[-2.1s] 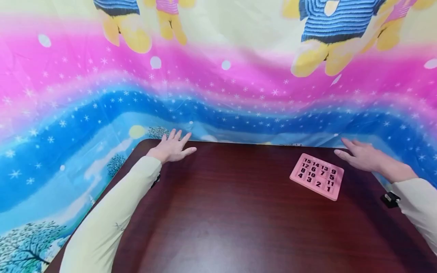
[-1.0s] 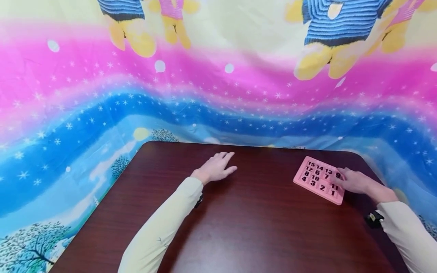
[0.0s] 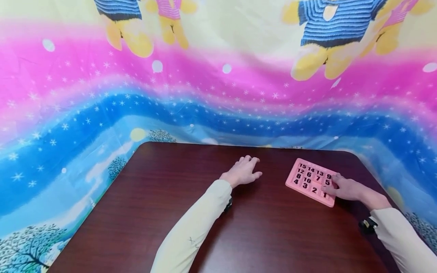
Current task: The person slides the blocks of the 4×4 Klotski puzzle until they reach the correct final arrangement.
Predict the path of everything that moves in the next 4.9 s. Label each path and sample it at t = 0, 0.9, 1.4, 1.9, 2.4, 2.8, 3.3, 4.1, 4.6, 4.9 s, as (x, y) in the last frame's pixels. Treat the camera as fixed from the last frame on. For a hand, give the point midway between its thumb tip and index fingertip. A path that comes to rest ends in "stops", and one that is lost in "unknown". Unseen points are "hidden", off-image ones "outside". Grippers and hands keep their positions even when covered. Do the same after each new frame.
pink sliding number puzzle: (312, 182) (293, 192) (286, 196) (275, 202) (259, 204) (253, 205) stops
left hand: (263, 168) (278, 188) (271, 195) (260, 201) (243, 205) unknown
right hand: (331, 185) (311, 189) (301, 191) (290, 197) (277, 208) (273, 220) (272, 224) (264, 226) (265, 232) (268, 241)

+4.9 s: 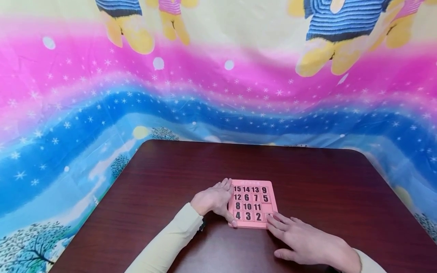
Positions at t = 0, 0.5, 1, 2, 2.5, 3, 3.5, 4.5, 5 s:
right hand: (271, 242) (274, 240) (273, 232) (261, 235) (263, 234) (267, 232) (266, 234) (254, 234) (251, 233)

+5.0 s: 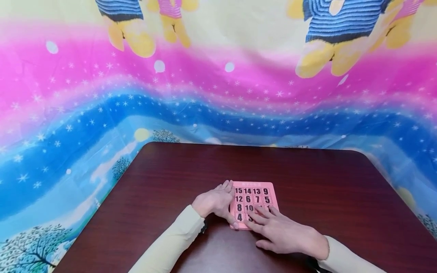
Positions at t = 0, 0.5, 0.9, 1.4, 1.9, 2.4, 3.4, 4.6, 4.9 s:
right hand: (253, 234) (259, 234) (257, 234) (246, 235) (249, 233) (261, 233) (247, 222) (245, 210) (246, 212)

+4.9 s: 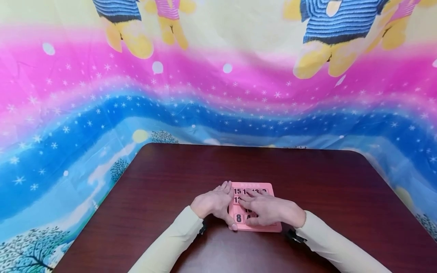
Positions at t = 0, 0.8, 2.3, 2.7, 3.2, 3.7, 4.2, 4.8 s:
right hand: (244, 213) (245, 223) (242, 209) (243, 216) (250, 206) (250, 206) (247, 206) (241, 205)

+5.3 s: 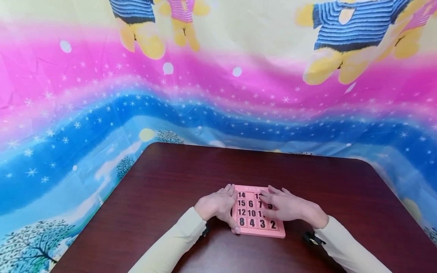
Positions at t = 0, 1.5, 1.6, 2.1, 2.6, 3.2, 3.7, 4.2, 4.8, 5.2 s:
right hand: (263, 206) (267, 205) (270, 205) (275, 207) (268, 207) (272, 217) (275, 219) (273, 213) (274, 213) (277, 228)

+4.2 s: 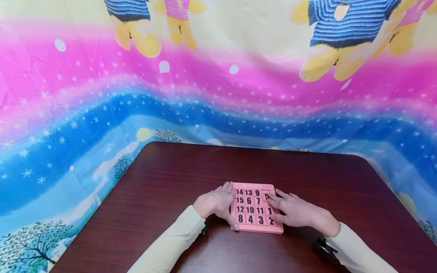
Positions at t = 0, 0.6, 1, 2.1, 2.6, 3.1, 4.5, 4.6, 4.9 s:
right hand: (271, 209) (272, 209) (275, 225) (272, 217) (277, 237) (275, 241) (261, 236) (261, 236) (264, 237)

